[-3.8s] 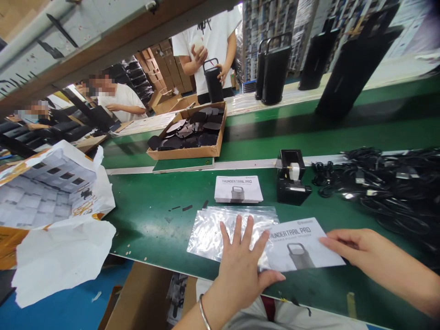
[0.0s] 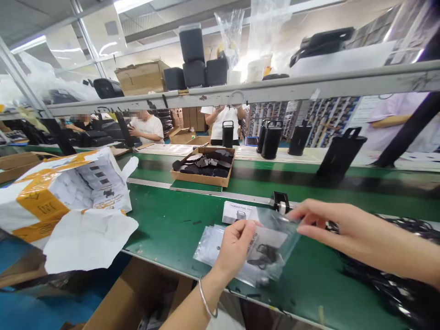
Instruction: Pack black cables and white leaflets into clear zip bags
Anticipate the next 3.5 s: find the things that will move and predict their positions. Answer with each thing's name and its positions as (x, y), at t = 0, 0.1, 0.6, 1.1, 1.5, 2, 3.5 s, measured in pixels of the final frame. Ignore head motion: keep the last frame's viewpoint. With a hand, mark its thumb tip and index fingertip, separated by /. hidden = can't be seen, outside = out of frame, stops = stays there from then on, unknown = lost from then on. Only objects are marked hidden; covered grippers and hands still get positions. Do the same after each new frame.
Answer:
white printed leaflet: (261, 251) (263, 253) (258, 254) (252, 244) (246, 236) (245, 232) hidden
clear zip bag: (267, 246) (267, 248) (261, 253) (256, 244) (250, 238) (248, 233) hidden
coiled black cable: (265, 257) (266, 257) (265, 264) (258, 249) (252, 244) (252, 237) hidden
left hand: (255, 221)/(264, 230) (251, 221)/(263, 229) (251, 225)/(253, 227) (245, 221)/(243, 223) (244, 220)/(245, 226) (244, 215)/(246, 218) (177, 280)/(174, 283)

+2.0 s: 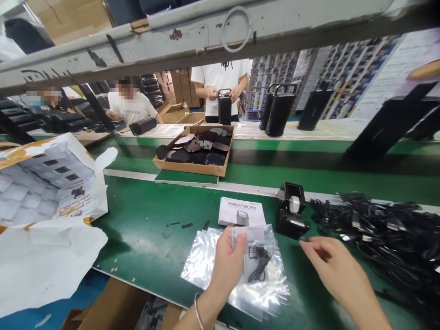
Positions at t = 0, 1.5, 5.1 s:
white printed leaflet: (242, 213) (242, 213) (240, 255)
clear zip bag: (234, 272) (234, 272) (241, 261)
left hand: (247, 229)/(248, 228) (157, 317)/(155, 319) (282, 281)/(282, 289)
right hand: (298, 243)/(302, 253) (253, 234)/(245, 219) outside

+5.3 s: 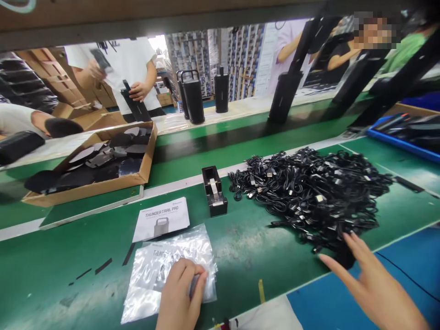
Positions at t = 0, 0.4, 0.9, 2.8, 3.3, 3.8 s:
white printed leaflet: (173, 263) (173, 264) (173, 265) hidden hidden (183, 257)
clear zip bag: (170, 273) (169, 274) (170, 275) hidden hidden (176, 263)
coiled black cable: (342, 254) (342, 254) (338, 262) hidden hidden hidden

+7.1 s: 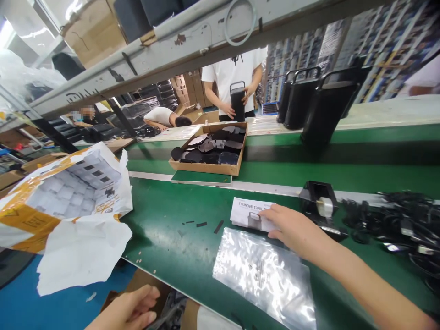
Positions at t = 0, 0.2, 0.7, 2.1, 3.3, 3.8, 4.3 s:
white printed leaflet: (253, 215) (254, 216) (251, 216) hidden hidden (332, 289) (328, 304)
clear zip bag: (263, 277) (263, 277) (263, 277) (255, 263) (258, 264) (257, 263) (255, 259)
left hand: (157, 310)/(162, 293) (197, 271)/(201, 271) (270, 279)/(278, 275) (277, 269)/(276, 274) (270, 260)/(276, 270) (272, 264)/(280, 274) (280, 277)/(281, 273)

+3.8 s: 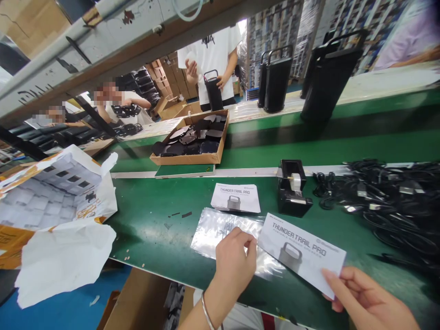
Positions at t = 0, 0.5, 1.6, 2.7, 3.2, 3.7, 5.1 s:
white printed leaflet: (300, 253) (295, 266) (236, 231) (235, 236) (234, 237) (235, 233) (252, 233)
clear zip bag: (235, 242) (234, 239) (234, 235) (237, 238) (236, 240) (235, 233) (255, 234)
coiled black cable: hidden hidden outside (286, 252) (250, 244) (237, 252) (260, 254)
left hand: (249, 240)/(256, 248) (257, 250)/(258, 247) (265, 247)/(265, 257) (257, 242)/(260, 251) (255, 226)/(257, 239) (221, 234)/(236, 192) (245, 214)/(243, 223)
right hand: (321, 273)/(321, 281) (320, 278)/(330, 297) outside (285, 251)/(307, 274) (262, 229)/(264, 252) (237, 223)/(252, 232) (307, 188)/(309, 196)

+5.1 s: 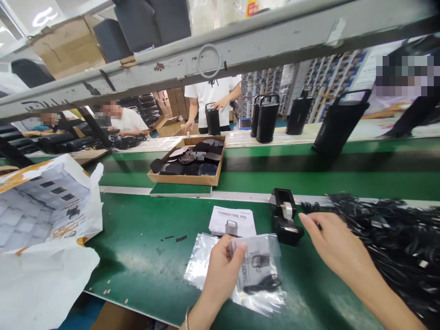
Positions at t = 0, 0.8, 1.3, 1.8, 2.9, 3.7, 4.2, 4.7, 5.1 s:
white printed leaflet: (253, 261) (254, 262) (225, 274) hidden hidden hidden hidden hidden hidden
clear zip bag: (256, 263) (256, 264) (227, 277) hidden hidden hidden hidden hidden hidden
coiled black cable: (261, 285) (262, 284) (230, 295) hidden hidden hidden hidden hidden hidden
white printed leaflet: (232, 222) (232, 222) (232, 222) (232, 224) hidden hidden hidden (298, 301) (291, 295)
clear zip bag: (223, 269) (223, 269) (223, 269) (223, 269) (232, 272) (235, 272) (233, 271) (232, 268) (231, 268)
left hand: (246, 241)/(244, 251) (246, 243)/(247, 250) (219, 258)/(217, 269) (154, 309)/(155, 308) (257, 275)/(249, 272) (249, 276)/(255, 287) (250, 279)/(256, 286) (263, 297)/(257, 281) (256, 281)/(261, 286)
right hand: (300, 218)/(301, 225) (279, 258)/(283, 277) (257, 280)/(270, 294) (250, 239)/(241, 232) unknown

